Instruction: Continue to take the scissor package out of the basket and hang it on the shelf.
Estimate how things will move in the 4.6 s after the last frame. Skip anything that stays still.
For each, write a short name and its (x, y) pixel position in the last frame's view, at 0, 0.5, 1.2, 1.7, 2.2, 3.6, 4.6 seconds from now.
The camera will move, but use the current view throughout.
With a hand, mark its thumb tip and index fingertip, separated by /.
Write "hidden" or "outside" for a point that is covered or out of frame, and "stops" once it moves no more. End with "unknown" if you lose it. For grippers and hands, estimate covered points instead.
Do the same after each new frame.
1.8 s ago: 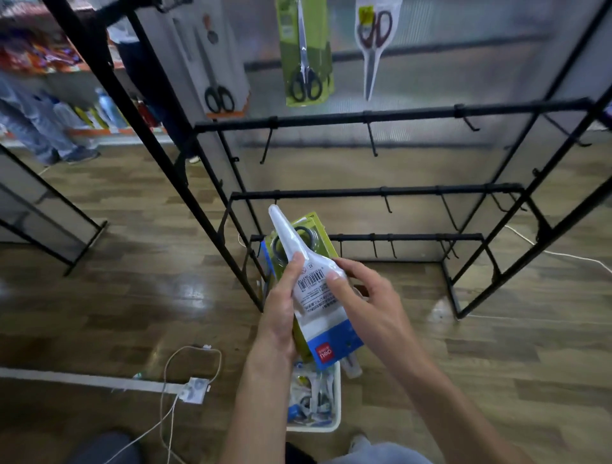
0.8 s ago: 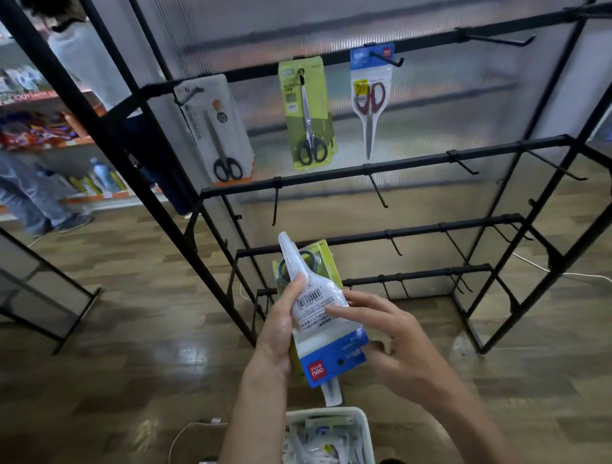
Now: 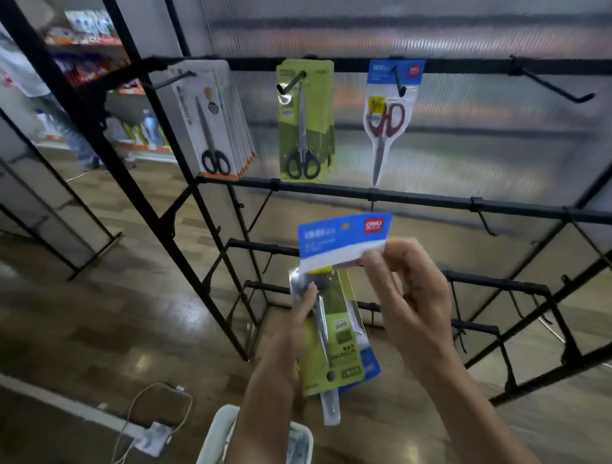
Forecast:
red scissors in blue-topped pack: (342, 251) (395, 222) (398, 158) (391, 154) (387, 117) (389, 110) (389, 110)
scissors on green card: (325, 333) (339, 311) (345, 276) (347, 272) (339, 267) (367, 256) (385, 225)
black scissors in blue-white pack: (331, 408) (350, 387) (343, 339) (338, 330) (329, 321) (346, 305) (333, 287)
red scissors in blue-topped pack: (367, 362) (386, 343) (383, 306) (380, 303) (370, 295) (382, 315) (362, 299)
left hand: (323, 284)/(335, 301) (336, 276)/(359, 294) (344, 239)/(357, 260) (348, 236)/(359, 257) (339, 228)/(347, 247) (346, 229)/(366, 245) (333, 249)/(332, 258)
right hand: (369, 257)/(363, 263) (418, 186)/(415, 178) (433, 113)/(428, 111) (422, 101)/(422, 103) (409, 77)/(415, 88) (375, 248)/(386, 234) (414, 229)/(430, 209)

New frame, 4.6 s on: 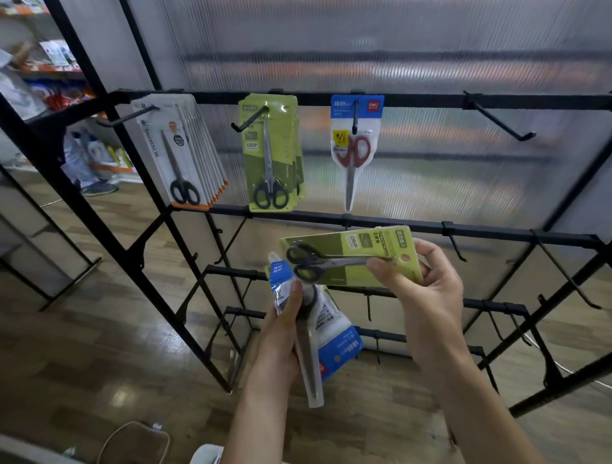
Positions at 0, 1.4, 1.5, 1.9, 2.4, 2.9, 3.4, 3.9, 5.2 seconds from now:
scissors on green card: (350, 257) (253, 189) (252, 190) (255, 191) (266, 157) stops
black scissors in blue-white pack: (302, 320) (232, 285) (234, 286) (231, 283) (218, 277) (223, 270) (251, 282) (292, 289) (328, 198)
red scissors in blue-topped pack: (333, 333) (270, 306) (271, 304) (270, 305) (258, 301) (264, 296) (291, 323) (316, 339) (316, 299)
scissors on green card: hidden hidden hidden hidden hidden (232, 221) (262, 234) (288, 252) (312, 250)
left hand: (300, 282)/(304, 289) (246, 264)/(247, 268) (248, 263)/(250, 266) (245, 262)/(245, 267) (233, 262)/(232, 263) (239, 254)/(244, 254) (264, 263)/(274, 266) (289, 273)/(310, 279) (307, 267)/(318, 278)
right hand: (374, 265)/(390, 243) (247, 137)/(253, 151) (245, 137)/(250, 151) (249, 139)/(253, 145) (265, 117)/(290, 128) (269, 131)/(303, 138) (271, 258)/(284, 253) (323, 272)/(325, 264) (366, 174)/(360, 175)

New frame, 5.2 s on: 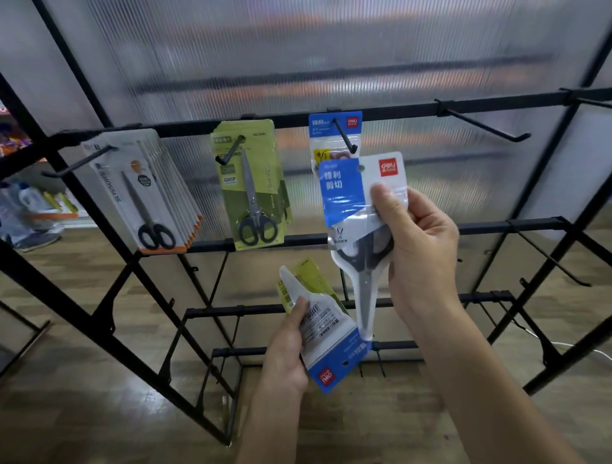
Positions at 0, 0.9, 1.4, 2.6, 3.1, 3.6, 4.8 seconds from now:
black scissors in blue-white pack: (363, 232) (349, 189) (345, 166) (338, 156) stops
red scissors in blue-topped pack: (325, 330) (329, 326) (330, 316) (336, 337) (330, 332) (318, 276) (366, 209)
scissors on green card: (312, 277) (315, 271) (309, 263) (314, 282) (322, 309) (330, 338) (328, 316)
left hand: (311, 298)/(321, 306) (312, 293)/(319, 299) (313, 286)/(321, 289) (321, 306)/(329, 304) unknown
right hand: (380, 194)/(371, 196) (356, 154)/(356, 165) (348, 134)/(359, 142) (334, 331)/(343, 299) (367, 316)/(328, 320) (331, 276)/(334, 268) (379, 166)/(371, 169)

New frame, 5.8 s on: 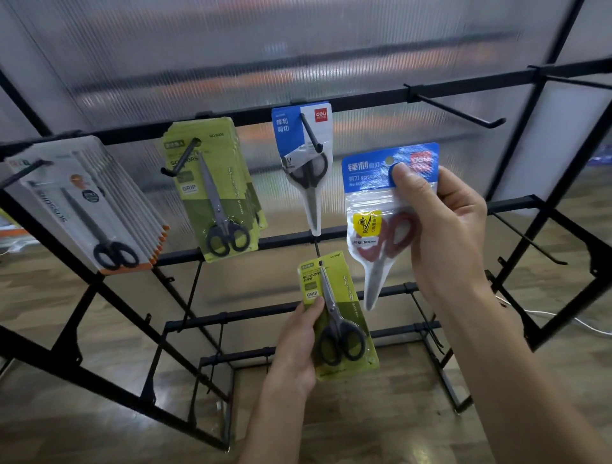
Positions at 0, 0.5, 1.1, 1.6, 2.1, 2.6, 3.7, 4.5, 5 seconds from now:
black scissors in blue-white pack: (306, 160) (306, 160) (306, 160) (306, 160) (306, 160) (306, 160) (298, 157) (336, 210) (380, 233)
red scissors in blue-topped pack: (384, 218) (356, 219) (377, 219) (374, 220) (364, 223) (319, 274) (286, 279) (305, 294) (328, 295)
scissors on green card: (338, 316) (326, 311) (339, 308) (337, 306) (333, 308) (318, 335) (316, 321) (324, 354) (349, 358)
left hand: (322, 299)/(335, 296) (311, 294)/(324, 292) (323, 291)/(335, 288) (320, 288)/(334, 287) (317, 290)/(331, 289) (307, 264)/(327, 278) (311, 289)/(301, 285) (328, 308)/(321, 301) (352, 313)/(348, 306)
right hand: (401, 177)/(391, 181) (370, 180)/(360, 182) (390, 180)/(380, 184) (386, 180)/(377, 185) (375, 183)/(365, 186) (313, 223)/(312, 231) (308, 149)/(320, 149) (358, 172)/(352, 161) (403, 192)/(394, 192)

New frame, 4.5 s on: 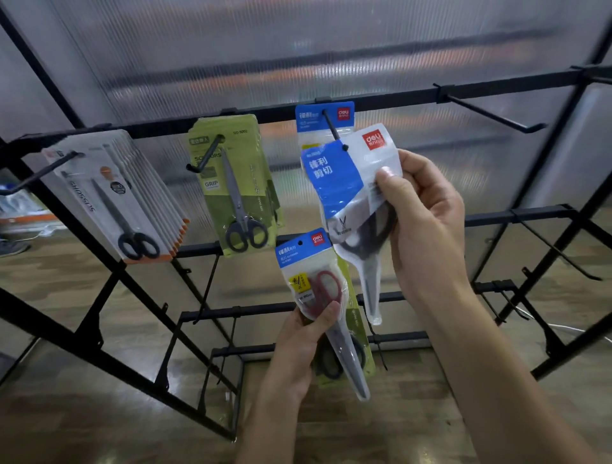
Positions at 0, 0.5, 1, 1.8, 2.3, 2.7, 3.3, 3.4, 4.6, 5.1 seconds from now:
black scissors in blue-white pack: (358, 212) (405, 240) (512, 224) (541, 184) (493, 182) (445, 144) (435, 142) stops
red scissors in blue-topped pack: (319, 295) (344, 298) (388, 288) (401, 252) (400, 244) (379, 247) (386, 259) (386, 263) (341, 222) (339, 211)
scissors on green card: (337, 356) (362, 362) (413, 342) (427, 301) (424, 292) (403, 294) (389, 314) (386, 320) (311, 309) (310, 302)
left hand: (343, 310)/(335, 302) (367, 317)/(363, 310) (414, 311)/(407, 304) (426, 266)/(412, 263) (421, 255)/(409, 251) (401, 258)/(386, 251) (404, 275)/(391, 265) (398, 275)/(386, 267) (296, 288)/(311, 291) (298, 281)/(308, 286)
right hand: (382, 175)/(376, 163) (429, 197)/(418, 197) (539, 179)/(520, 191) (558, 134)/(553, 147) (512, 129)/(506, 136) (459, 104)/(456, 117) (389, 219)/(390, 218) (387, 229)/(387, 227) (361, 169)/(352, 177) (358, 157)/(353, 164)

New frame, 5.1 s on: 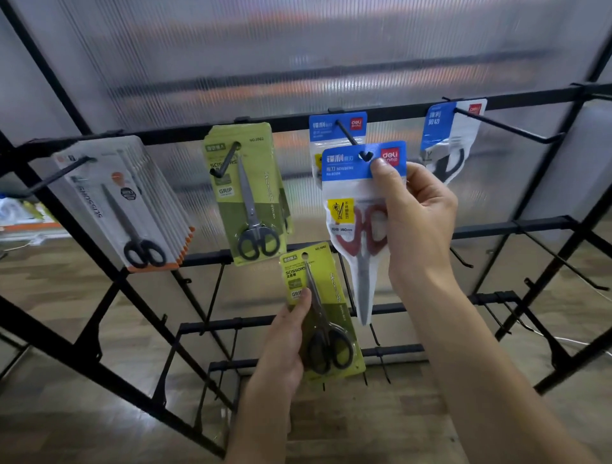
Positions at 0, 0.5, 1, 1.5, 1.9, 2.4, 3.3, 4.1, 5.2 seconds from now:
red scissors in blue-topped pack: (362, 218) (342, 173) (339, 166) (339, 166) (339, 166) (339, 166) (339, 166) (339, 166) hidden
scissors on green card: (321, 312) (321, 305) (322, 319) (335, 321) (297, 284) (236, 250) (244, 200) (253, 218) hidden
left hand: (310, 291)/(319, 296) (309, 284)/(320, 287) (310, 300)/(323, 300) (315, 307)/(333, 308) (279, 331)/(296, 329) (261, 338)/(278, 336) (237, 363)/(255, 355) outside outside
right hand: (379, 166)/(374, 172) (353, 130)/(363, 145) (349, 164)/(364, 174) (336, 277)/(332, 273) (307, 234)/(299, 228) (242, 193)/(236, 193) (251, 185)/(282, 191) outside outside

